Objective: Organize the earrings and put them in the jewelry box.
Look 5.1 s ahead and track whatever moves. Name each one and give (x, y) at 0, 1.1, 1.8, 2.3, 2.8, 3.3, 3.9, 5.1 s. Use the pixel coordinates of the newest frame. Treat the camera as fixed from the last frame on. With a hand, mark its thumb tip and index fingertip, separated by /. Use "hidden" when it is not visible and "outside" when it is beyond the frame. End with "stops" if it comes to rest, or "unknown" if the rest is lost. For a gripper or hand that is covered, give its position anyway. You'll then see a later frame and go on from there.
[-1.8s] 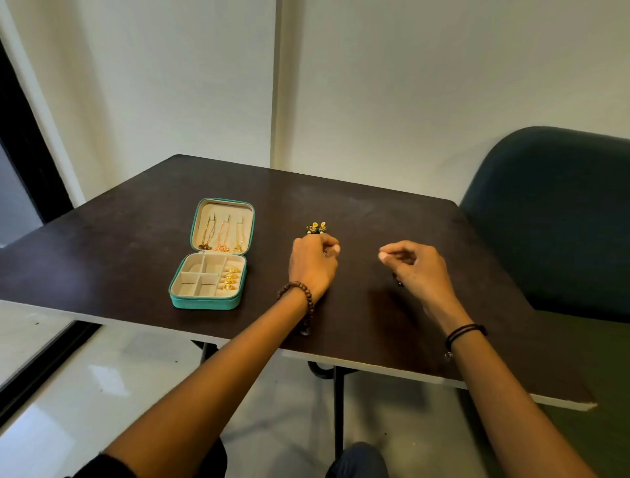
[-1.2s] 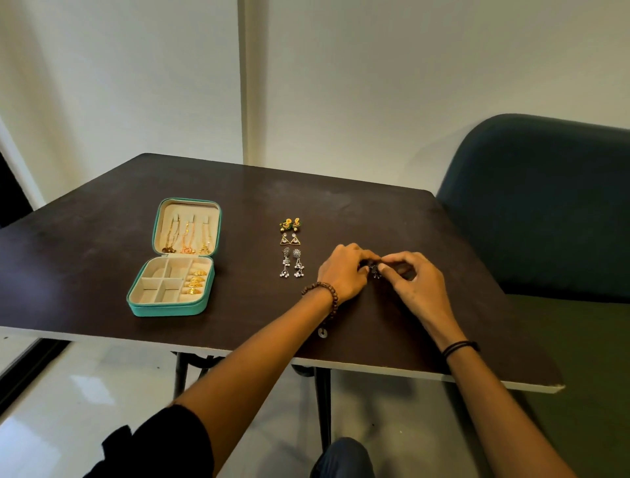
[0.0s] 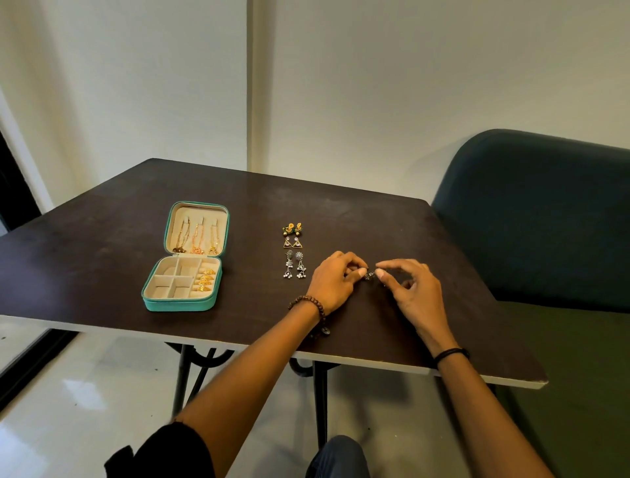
dark silver chain earring: (368, 276) (363, 286) (340, 276) (330, 272) (324, 278) (323, 267) (322, 256) (309, 242)
dark silver chain earring: (376, 276) (381, 280) (350, 272) (347, 267) (341, 259) (340, 275) (346, 254) (332, 246)
left hand: (363, 268)/(364, 265) (371, 271)/(363, 274) (347, 262)/(349, 258) (332, 259)/(340, 256) (329, 261)/(333, 264) (332, 250)/(336, 248) (323, 244)/(330, 232) (313, 230)/(314, 216)
right hand: (380, 272)/(377, 266) (386, 267)/(382, 259) (357, 263)/(354, 255) (354, 258)/(342, 252) (351, 261)/(349, 248) (341, 254)/(335, 242) (353, 236)/(346, 228) (342, 225)/(333, 220)

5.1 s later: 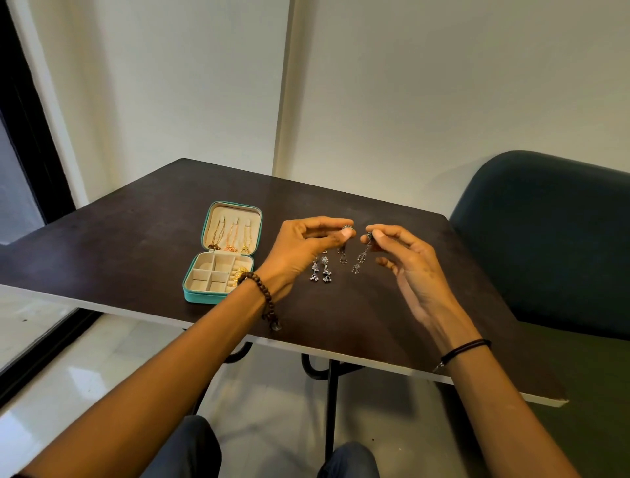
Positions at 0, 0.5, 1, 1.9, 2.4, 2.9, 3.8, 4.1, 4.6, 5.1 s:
dark silver chain earring: (344, 247) (310, 234) (295, 230) (287, 230) (247, 220) (206, 235) (199, 259) (199, 260) stops
dark silver chain earring: (363, 252) (323, 235) (315, 231) (310, 226) (259, 227) (210, 233) (204, 254) (202, 257) (207, 264) (207, 264)
left hand: (349, 236)/(349, 223) (311, 215)/(315, 208) (296, 209)/(298, 205) (289, 204)/(291, 201) (242, 207)/(248, 197) (203, 219)/(208, 210) (193, 249)/(200, 242) (194, 252)/(196, 245) (193, 249)/(195, 243) (263, 247)/(266, 241)
right hand: (376, 233)/(367, 228) (335, 219)/(334, 216) (319, 218)/(316, 214) (314, 208)/(312, 204) (265, 213)/(265, 204) (218, 219)/(219, 212) (210, 246)/(208, 239) (209, 252)/(206, 241) (217, 254)/(214, 246) (269, 252)/(268, 248)

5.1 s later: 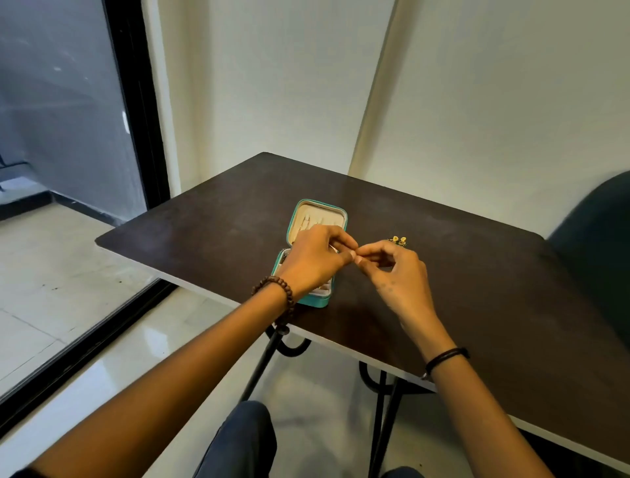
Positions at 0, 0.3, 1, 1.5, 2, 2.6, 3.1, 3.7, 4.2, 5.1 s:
silver bell earring: (396, 280) (396, 280) (396, 280) (399, 284) (395, 281) (347, 232) (311, 224) (306, 233) (304, 255) (303, 264)
silver bell earring: (408, 282) (408, 282) (408, 282) (410, 286) (403, 280) (352, 233) (333, 226) (317, 233) (310, 255) (309, 264)
left hand: (353, 250)/(356, 245) (401, 263)/(401, 260) (400, 266)/(396, 259) (407, 275)/(408, 272) (411, 256)/(406, 251) (352, 209)/(352, 204) (318, 196)/(323, 193) (314, 209)/(316, 205) (308, 231)/(310, 226) (304, 251)/(306, 242)
right hand: (357, 256)/(357, 252) (402, 266)/(403, 260) (408, 267)/(409, 263) (413, 278)/(410, 271) (412, 257)/(411, 253) (365, 212)/(362, 211) (338, 207)/(337, 202) (323, 218)/(324, 215) (319, 236)/(320, 232) (324, 255)/(324, 247)

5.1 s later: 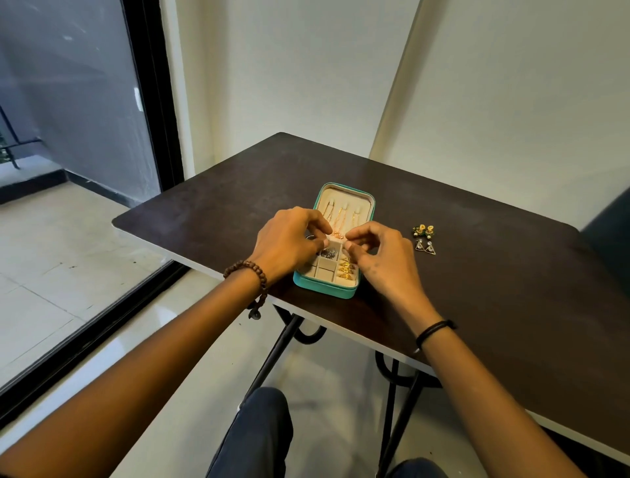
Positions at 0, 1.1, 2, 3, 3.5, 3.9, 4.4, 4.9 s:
triangular earring: (419, 245) (419, 245) (426, 252) (436, 249) (372, 238) (307, 247) (311, 264) (307, 266)
triangular earring: (430, 247) (430, 247) (431, 253) (447, 252) (377, 241) (314, 252) (319, 264) (313, 267)
left hand: (328, 238)/(330, 229) (408, 249)/(404, 234) (430, 243)/(430, 240) (434, 236)/(441, 234) (375, 226)/(375, 217) (307, 234)/(306, 228) (315, 249)/(314, 241) (325, 263)/(320, 249)
right hand: (349, 243)/(349, 234) (446, 254)/(448, 253) (433, 249)/(432, 243) (463, 254)/(452, 239) (385, 240)/(385, 226) (319, 252)/(321, 244) (328, 254)/(326, 249) (342, 256)/(341, 251)

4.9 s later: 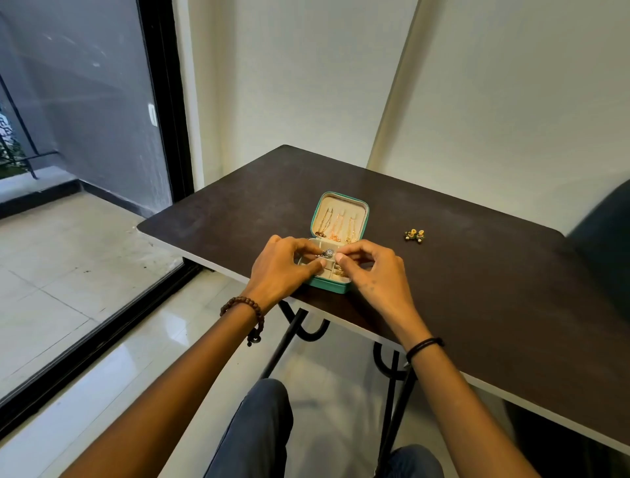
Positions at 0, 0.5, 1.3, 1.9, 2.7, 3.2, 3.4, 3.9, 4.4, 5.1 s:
gold and green earring: (409, 235) (409, 235) (409, 235) (415, 243) (423, 256) (421, 265) (416, 254) (367, 237) (343, 241) hidden
gold and green earring: (420, 236) (420, 236) (420, 236) (425, 243) (431, 254) (430, 265) (425, 254) (378, 235) (351, 239) (360, 249)
left hand: (324, 262)/(319, 250) (391, 247)/(386, 230) (415, 232)/(405, 217) (416, 229)/(416, 227) (422, 251)/(423, 247) (425, 256)/(423, 251) (413, 247)/(414, 237) (366, 222)/(364, 222) (339, 231)/(341, 232) (348, 287)/(351, 264)
right hand: (339, 255)/(338, 251) (386, 258)/(382, 253) (431, 239)/(436, 237) (424, 231)/(421, 230) (432, 252)/(432, 246) (436, 259)/(436, 253) (432, 248)/(431, 241) (391, 228)/(386, 221) (357, 233)/(356, 229) (368, 239)/(365, 236)

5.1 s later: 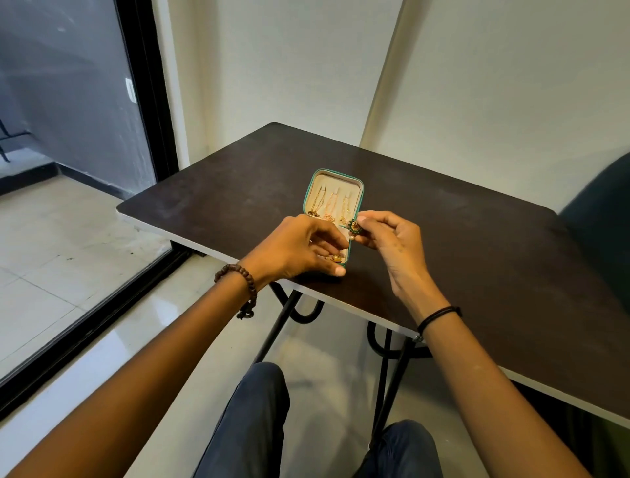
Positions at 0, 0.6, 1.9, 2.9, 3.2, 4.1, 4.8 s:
gold and green earring: hidden hidden (341, 216) (337, 201) (335, 196) (329, 206) (311, 223)
gold and green earring: (354, 229) (355, 231) (347, 212) (345, 198) (348, 194) (338, 209) (318, 249)
left hand: (342, 268)/(345, 244) (333, 254)/(341, 245) (341, 212)/(343, 202) (337, 188)/(339, 185) (337, 182)/(339, 185) (328, 198)/(331, 190) (311, 215)/(313, 207)
right hand: (363, 218)/(359, 215) (362, 220)/(358, 217) (352, 210)/(350, 205) (352, 195)/(347, 184) (343, 199)/(346, 183) (340, 204)/(339, 192) (316, 250)/(314, 237)

